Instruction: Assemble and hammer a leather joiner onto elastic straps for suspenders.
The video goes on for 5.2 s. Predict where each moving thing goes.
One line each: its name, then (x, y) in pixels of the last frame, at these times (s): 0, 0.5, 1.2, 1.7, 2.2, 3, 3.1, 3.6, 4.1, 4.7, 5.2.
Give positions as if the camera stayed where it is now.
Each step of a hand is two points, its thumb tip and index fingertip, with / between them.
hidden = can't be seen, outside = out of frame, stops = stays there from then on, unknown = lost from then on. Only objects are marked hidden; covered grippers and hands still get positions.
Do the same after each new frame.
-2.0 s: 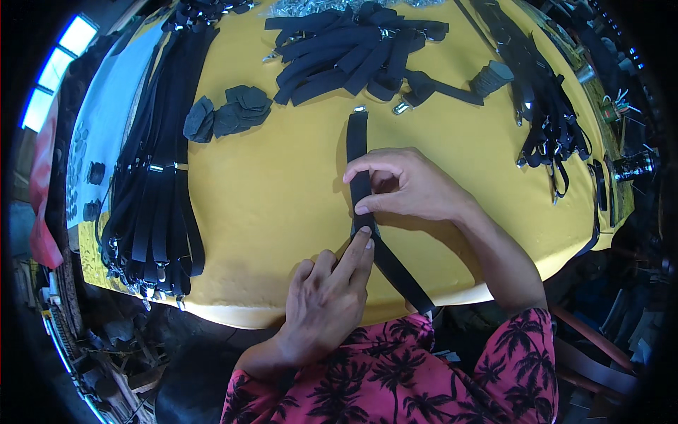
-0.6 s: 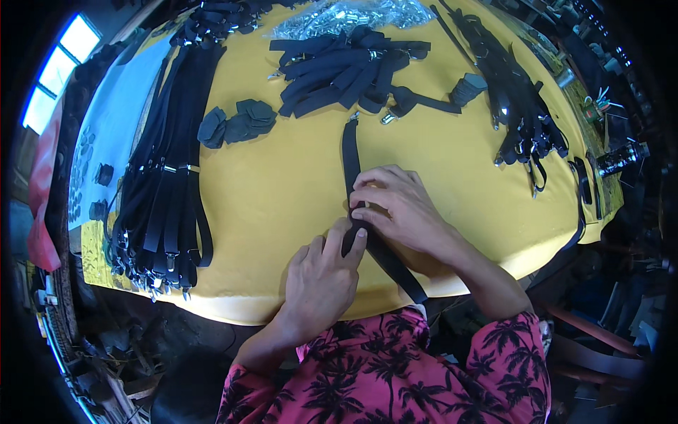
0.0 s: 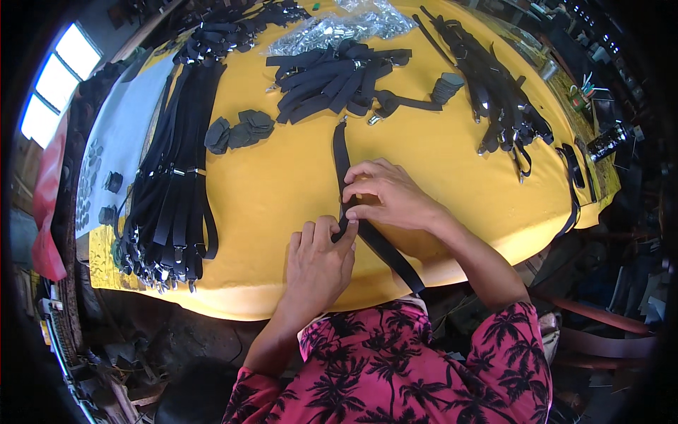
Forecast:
left hand: (350, 248)/(353, 223) (334, 231)/(343, 213) (341, 240)/(348, 224) (343, 255)/(349, 235) (340, 263)/(348, 238) (344, 257)/(349, 230) (344, 253)/(349, 228) (341, 241)/(344, 225) (346, 237)/(344, 224) unknown
right hand: (350, 214)/(350, 203) (349, 212)/(349, 200) (355, 216)/(354, 206) (362, 230)/(356, 221) (367, 236)/(354, 222) (361, 228)/(353, 201) (358, 223)/(351, 195) (334, 174)/(331, 145) (438, 79)/(446, 75) (447, 80)/(445, 67) (466, 64)/(466, 48)

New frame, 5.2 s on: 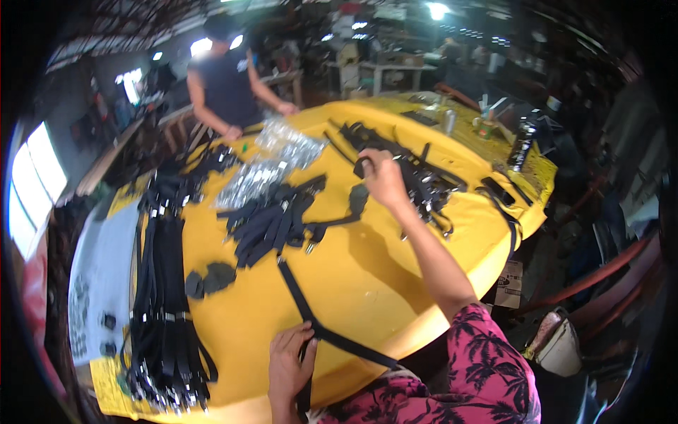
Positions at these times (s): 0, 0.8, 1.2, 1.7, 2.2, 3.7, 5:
black leather joiner patch: (362, 167) (320, 321) (318, 330) (314, 328) (316, 331) (321, 334) (321, 335)
left hand: (313, 342)/(310, 335) (311, 343)/(309, 330) (313, 348)/(290, 312) (316, 349)/(291, 314) (318, 353)/(291, 315) (318, 354)/(306, 323) (320, 353)/(311, 339)
right hand: (365, 168)/(361, 154) (326, 321)/(314, 311) (323, 328)/(315, 320) (321, 327)/(314, 316) (323, 332)/(315, 318) (337, 346)/(334, 333) (337, 346)/(329, 332)

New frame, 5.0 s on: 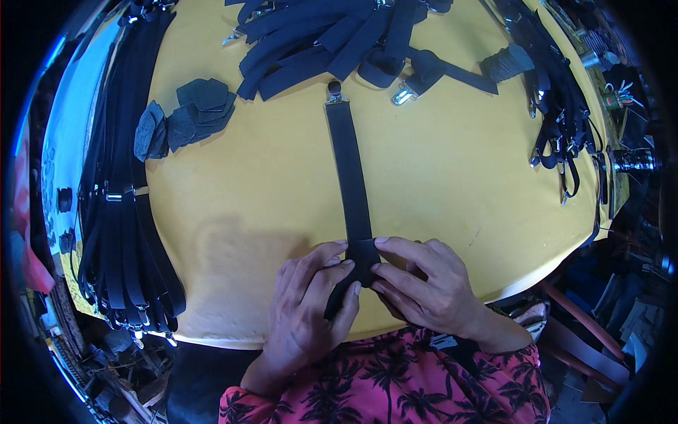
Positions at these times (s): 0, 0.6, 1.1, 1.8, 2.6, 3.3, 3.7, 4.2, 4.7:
black Y-shaped elastic suspender straps: (360, 235) (360, 236) (359, 231) (358, 232) (359, 232) (355, 233) (355, 230) (353, 230) (356, 222)
black leather joiner patch: (362, 261) (362, 260) (361, 256) (360, 252) (360, 254) (359, 249) (358, 247) (357, 251) (360, 244)
left hand: (351, 287)/(347, 266) (348, 288)/(347, 266) (347, 296)/(346, 264) (346, 277)/(351, 258) (349, 300)/(355, 267) (358, 301)/(355, 255) (354, 297)/(353, 255) (352, 285)/(352, 245) (352, 248)/(353, 236)
right hand: (381, 285)/(379, 265) (382, 283)/(380, 269) (384, 275)/(383, 264) (377, 271)/(376, 262) (374, 280)/(373, 266) (390, 249)/(394, 210) (378, 246)/(386, 206) (357, 224)/(383, 195) (377, 206)/(398, 179)

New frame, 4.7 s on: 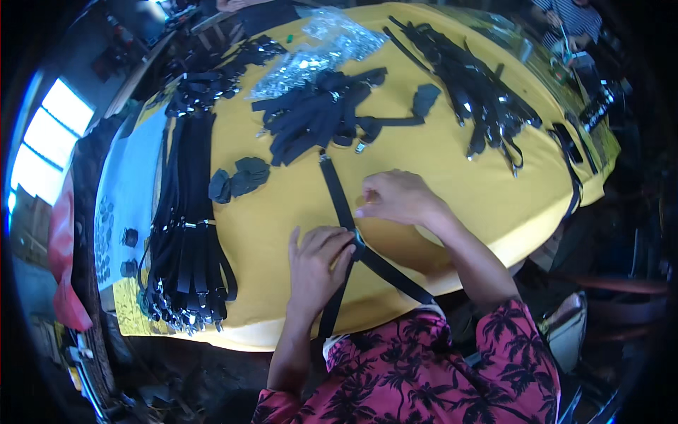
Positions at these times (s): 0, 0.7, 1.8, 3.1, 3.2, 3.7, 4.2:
claw hammer with black grip: hidden (591, 138) (581, 128) (400, 261) (407, 252) (449, 268) (389, 277)
right hand: (361, 216)/(374, 200) (517, 138)/(521, 145) (585, 138)/(587, 139) (412, 272)/(418, 257) (415, 269)/(415, 247) (426, 270)/(416, 252) (406, 286)/(397, 262)

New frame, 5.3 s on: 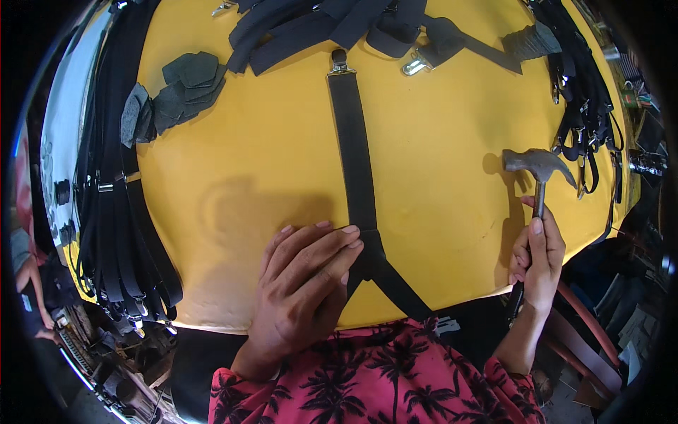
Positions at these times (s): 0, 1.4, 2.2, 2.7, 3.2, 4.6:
black Y-shaped elastic suspender straps: (364, 231) (370, 265) (382, 276) (506, 304) (346, 140) (362, 175)
black leather joiner patch: (368, 254) (372, 282) (381, 297) outside (346, 151) (362, 187)
left hand: (333, 270)/(355, 245) (349, 276)/(359, 243) (367, 312)/(365, 274) (321, 359)/(319, 340) (286, 308)/(272, 288) (347, 191)/(353, 139)
right hand: (537, 216)/(521, 197) (385, 297)/(382, 263) (386, 313)/(412, 248) unknown

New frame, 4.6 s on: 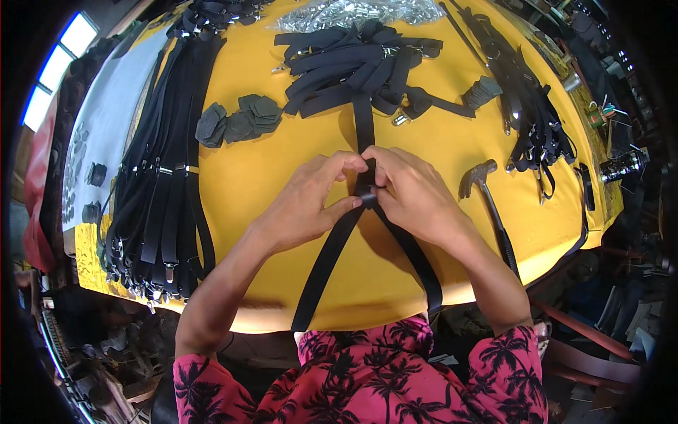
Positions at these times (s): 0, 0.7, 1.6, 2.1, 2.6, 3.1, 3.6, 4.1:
black leather joiner patch: (367, 197) (372, 215) (384, 200) (369, 189) stops
left hand: (356, 200)/(361, 164) (362, 196)/(360, 189) (362, 197)/(361, 188) (349, 204)/(355, 188) (345, 206)/(357, 188) (348, 212)/(358, 187) stops
right hand: (382, 187)/(371, 167) (386, 245)/(376, 228) (393, 194)/(382, 179) (371, 191)/(360, 169) (373, 194)/(365, 171) (373, 196)/(366, 169) (373, 200)/(365, 170) (371, 202)/(364, 169)

